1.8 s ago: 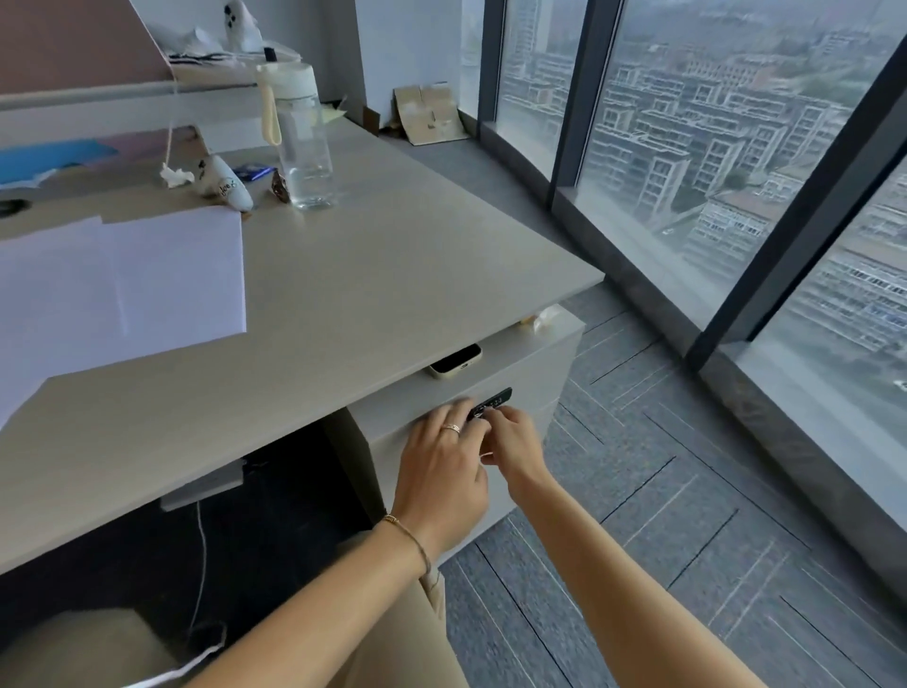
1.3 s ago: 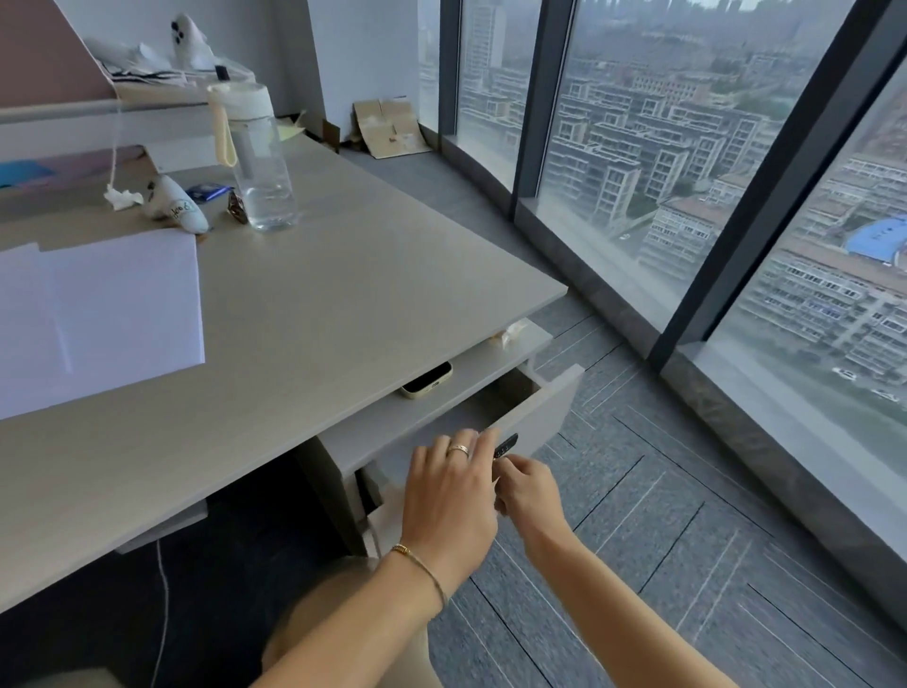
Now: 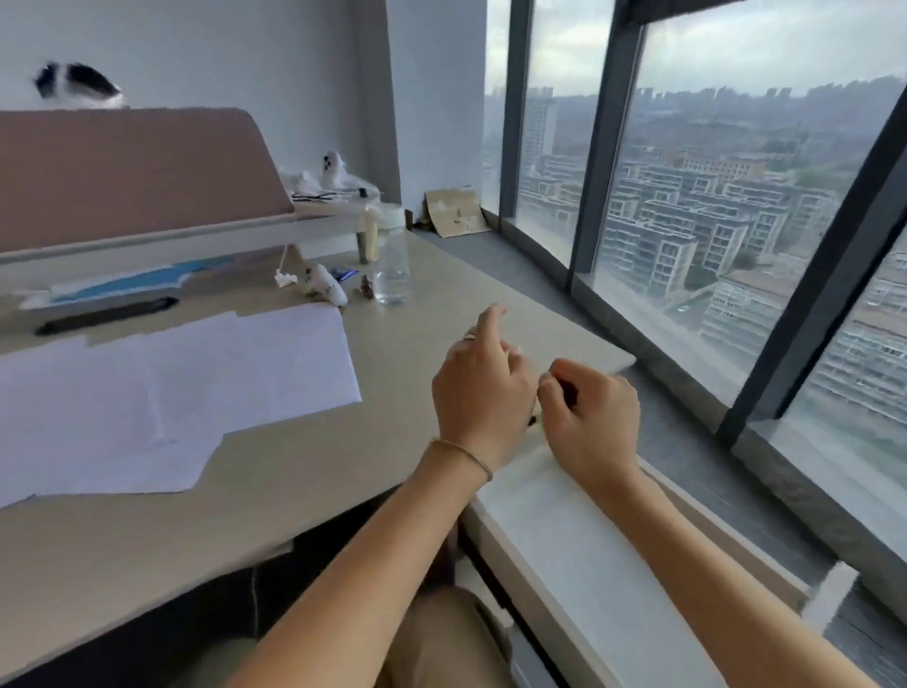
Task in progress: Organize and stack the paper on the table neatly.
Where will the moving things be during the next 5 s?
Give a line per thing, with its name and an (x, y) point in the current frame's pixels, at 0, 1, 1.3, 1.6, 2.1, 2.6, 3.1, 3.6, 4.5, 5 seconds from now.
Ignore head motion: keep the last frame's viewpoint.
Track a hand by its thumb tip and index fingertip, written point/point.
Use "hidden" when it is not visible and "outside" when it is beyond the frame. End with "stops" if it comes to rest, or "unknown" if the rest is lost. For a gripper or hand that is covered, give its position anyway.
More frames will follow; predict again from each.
stack of white paper sheets: (177, 394) (92, 405) (105, 405) (116, 410) (127, 410) (122, 407) (131, 401) (122, 372) outside outside
left hand: (509, 346)/(501, 298) (106, 405)/(103, 405) (102, 404)/(75, 395) (71, 416)/(33, 412) (89, 424)/(61, 391) (112, 405)/(68, 388) (83, 372)/(93, 387) (97, 375)/(97, 371) outside outside
right hand: (554, 383)/(563, 414) (238, 381)/(248, 365) (205, 378)/(218, 362) (210, 378)/(230, 353) (206, 357)/(241, 322) (216, 357)/(248, 315) (221, 361)/(256, 321) (233, 362)/(273, 324) outside (131, 434)/(144, 399)

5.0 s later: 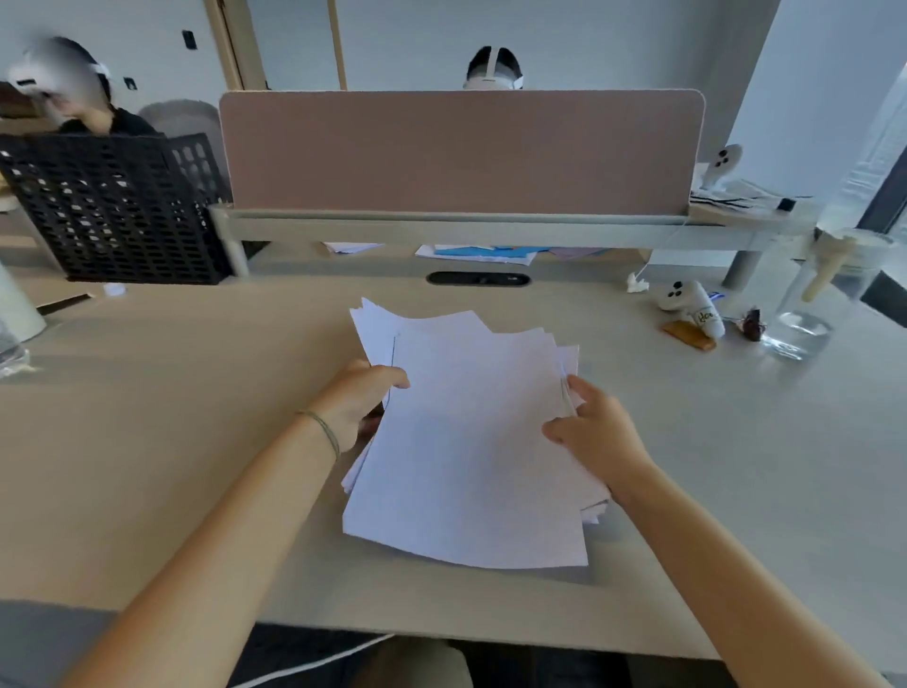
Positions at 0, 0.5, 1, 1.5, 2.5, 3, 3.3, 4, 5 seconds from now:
stack of white paper sheets: (471, 440) (500, 446) (502, 442) (549, 203) (542, 270) (549, 245) (532, 306) (547, 319) (572, 281)
left hand: (416, 384)/(401, 384) (464, 381)/(444, 370) (465, 388)/(454, 382) (485, 248)/(473, 195) (501, 182)/(479, 119) (461, 226)/(463, 171) (472, 252)/(491, 226) (444, 334)/(451, 303) (490, 296)/(485, 261)
right hand: (551, 431)/(555, 394) (583, 440)/(571, 415) (592, 425)/(587, 419) (624, 264)/(633, 226) (611, 255)/(617, 199) (633, 251)/(613, 219) (590, 257)/(591, 243) (650, 316)/(654, 286) (678, 267)/(662, 236)

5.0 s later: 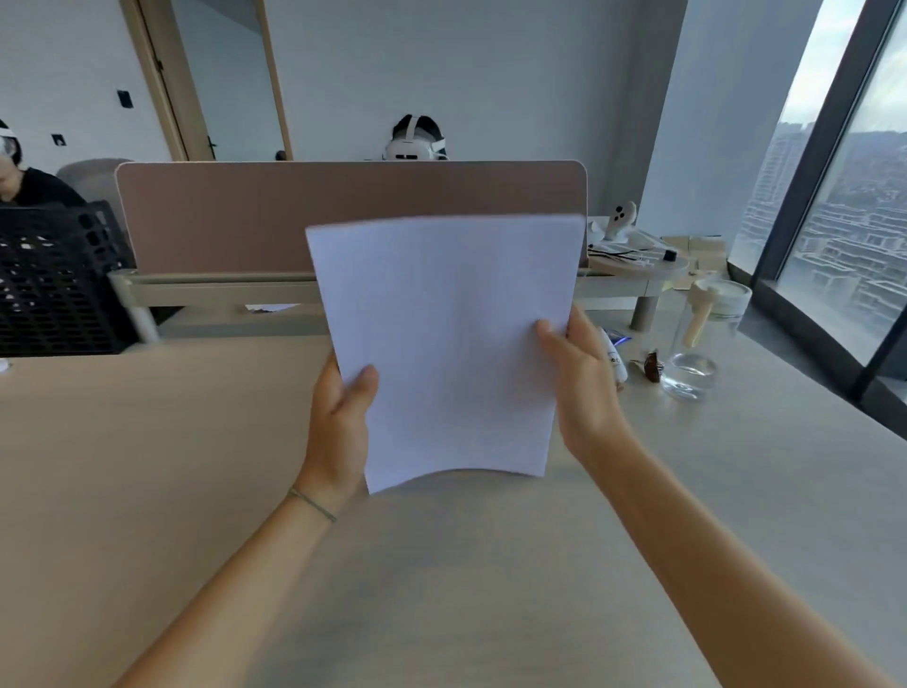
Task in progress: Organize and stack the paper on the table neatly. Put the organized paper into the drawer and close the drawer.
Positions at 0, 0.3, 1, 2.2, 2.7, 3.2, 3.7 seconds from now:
stack of white paper sheets: (451, 348) (468, 346) outside outside outside outside hidden
left hand: (370, 367)/(369, 331) (390, 379)/(393, 344) outside outside outside outside outside
right hand: (543, 331)/(524, 304) (550, 389)/(537, 340) outside outside outside outside outside

